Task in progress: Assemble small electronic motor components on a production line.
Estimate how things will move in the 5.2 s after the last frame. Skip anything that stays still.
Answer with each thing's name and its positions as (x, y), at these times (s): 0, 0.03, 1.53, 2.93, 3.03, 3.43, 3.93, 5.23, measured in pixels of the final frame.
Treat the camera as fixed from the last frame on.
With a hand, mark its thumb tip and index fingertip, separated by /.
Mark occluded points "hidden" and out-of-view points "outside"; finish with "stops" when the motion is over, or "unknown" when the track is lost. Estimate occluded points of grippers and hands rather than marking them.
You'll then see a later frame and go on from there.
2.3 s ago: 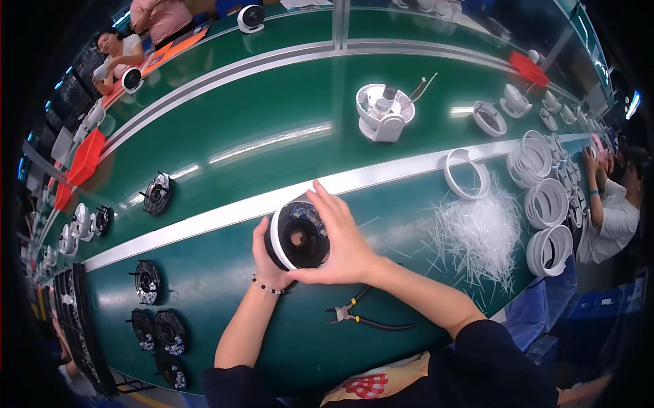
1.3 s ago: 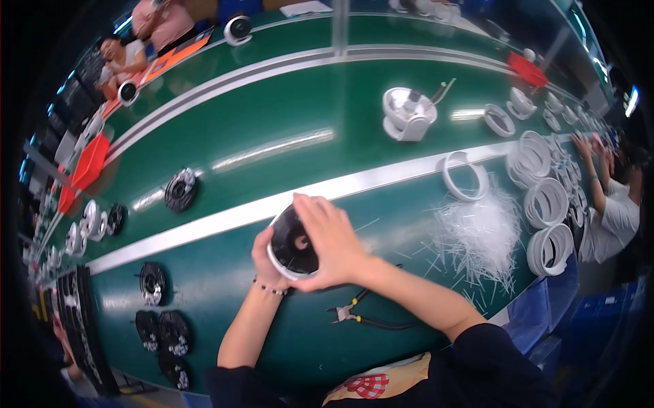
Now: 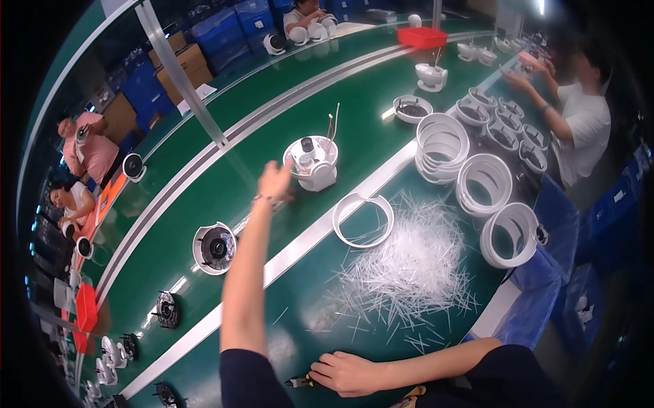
white motor housing with wires: (312, 162) (308, 163) (286, 346) (263, 349) (261, 353) (153, 256) stops
yellow and black cutting pliers: (305, 381) (306, 383) (305, 317) (364, 364) (355, 365) (333, 382) (327, 402) (327, 402)
white plastic ring: (363, 219) (363, 219) (363, 219) (363, 219) (363, 219) (363, 219) (363, 219) (232, 335)
black round module with circuit board: (166, 309) (166, 309) (166, 309) (166, 309) (166, 309) (166, 309) (166, 309) (238, 311)
left hand: (267, 169)/(258, 163) (277, 166)/(273, 165) (248, 343)/(245, 338) (235, 330)/(230, 310) (246, 347)/(247, 328) (148, 267)/(157, 259) (184, 268)/(159, 270) (177, 349)/(167, 337)
right hand: (337, 392)/(312, 375) (339, 392)/(314, 376) (329, 346)/(296, 324) (359, 393)/(334, 379) (347, 393)/(321, 379) (337, 405)/(311, 392) (322, 288)/(322, 264) (243, 365)/(216, 304)

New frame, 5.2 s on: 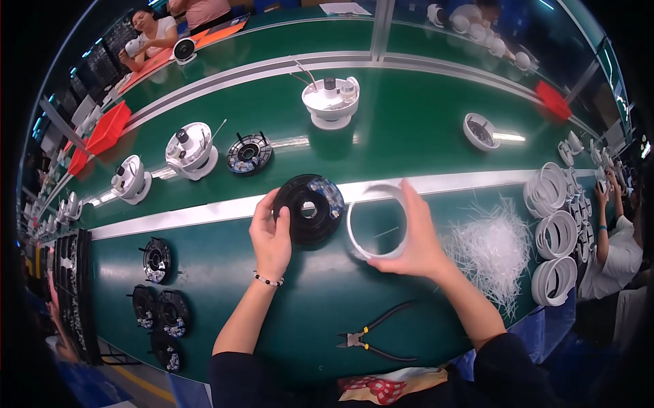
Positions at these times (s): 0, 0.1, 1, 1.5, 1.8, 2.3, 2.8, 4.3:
yellow and black cutting pliers: (367, 338) (367, 338) (367, 338) (367, 338) (367, 338) (367, 338) (367, 338) (283, 341)
white plastic ring: (378, 222) (372, 214) (279, 240) (265, 240) (252, 243) (234, 245) (204, 249) (144, 173)
black round module with circuit board: (309, 209) (311, 205) (268, 240) (251, 244) (236, 246) (217, 248) (184, 250) (131, 174)
black round module with circuit board: (249, 154) (249, 154) (249, 154) (249, 154) (249, 154) (249, 154) (249, 154) (261, 147)
left hand: (285, 205)/(277, 186) (289, 206)/(281, 186) (241, 212)/(289, 207) (233, 214)/(279, 211) (229, 214)/(270, 211) (207, 217)/(259, 214) (186, 221)/(229, 218) (259, 167)/(265, 149)
right hand: (377, 259)/(409, 183) (364, 256)/(402, 177) (281, 280)/(301, 191) (263, 275)/(297, 196) (255, 277)/(281, 202) (240, 279)/(268, 205) (217, 288)/(228, 201) (262, 364)/(249, 342)

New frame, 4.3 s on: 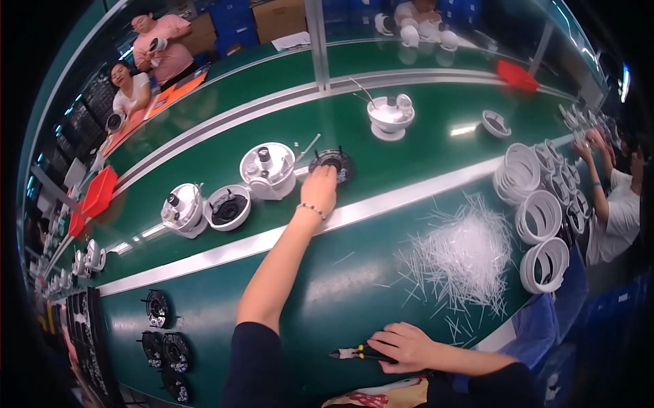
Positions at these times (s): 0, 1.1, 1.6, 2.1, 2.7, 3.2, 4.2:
yellow and black cutting pliers: (362, 352) (327, 168) (341, 155) (413, 107) (271, 191) (276, 180) (301, 370)
black round module with circuit board: (331, 167) (183, 319) (183, 319) (183, 319) (183, 319) hidden hidden
left hand: (330, 186)/(333, 169) (292, 147)/(299, 139) (313, 147)/(314, 146) (370, 183)/(368, 175) (257, 164)/(251, 161) (256, 162)/(248, 162) (336, 261)/(354, 240)
right hand: (386, 358)/(373, 339) (341, 187)/(345, 165) (349, 171)/(353, 158) (409, 127)/(413, 104) (287, 213)/(285, 184) (286, 199)/(294, 180) (320, 373)/(325, 346)

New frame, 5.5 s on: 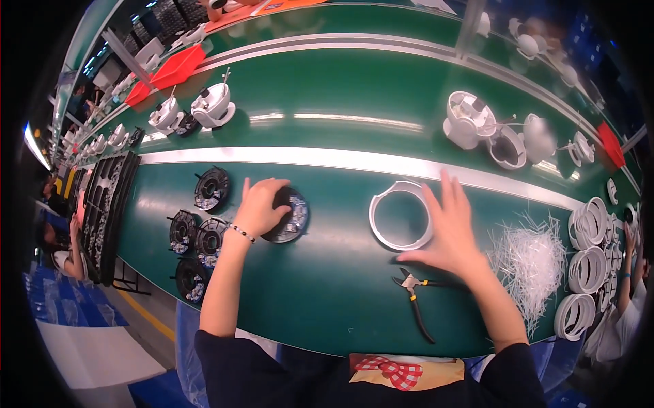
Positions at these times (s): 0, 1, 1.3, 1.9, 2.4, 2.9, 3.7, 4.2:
black round module with circuit board: (284, 214) (340, 237) (342, 237) (354, 235) (383, 216) (410, 119) (426, 120) (426, 120)
white plastic ring: (402, 216) (339, 236) (355, 233) (351, 233) (381, 216) (410, 118) (426, 118) (426, 118)
black round module with circuit board: (187, 125) (187, 125) (187, 125) (187, 125) (187, 125) (187, 125) (187, 125) (205, 134)
left hand: (286, 209)/(286, 182) (287, 214)/(337, 201) (296, 209)/(347, 205) (297, 213)/(351, 207) (339, 204)/(370, 196) (376, 103)/(390, 106) (226, 118)/(220, 119) (253, 140)/(247, 137)
right hand: (407, 250)/(426, 193) (343, 277)/(372, 186) (345, 276)/(384, 194) (342, 274)/(382, 195) (353, 260)/(404, 188) (552, 280)/(563, 278) (561, 313)/(566, 310) unknown

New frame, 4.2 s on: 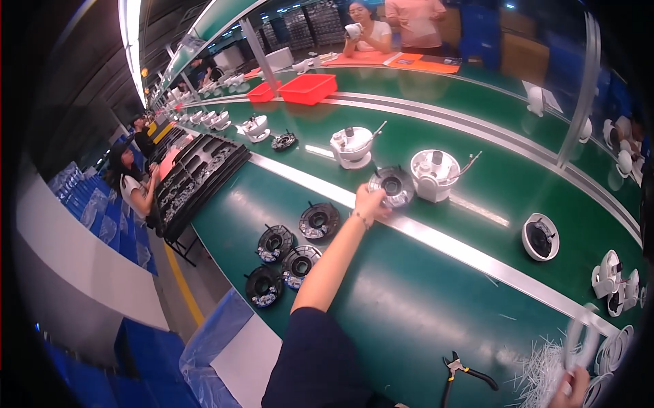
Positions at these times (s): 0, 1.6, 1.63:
black round module with circuit board: (391, 188) (515, 304) (516, 304)
left hand: (384, 193)/(377, 186) (428, 286)/(449, 283) (429, 287)/(450, 284)

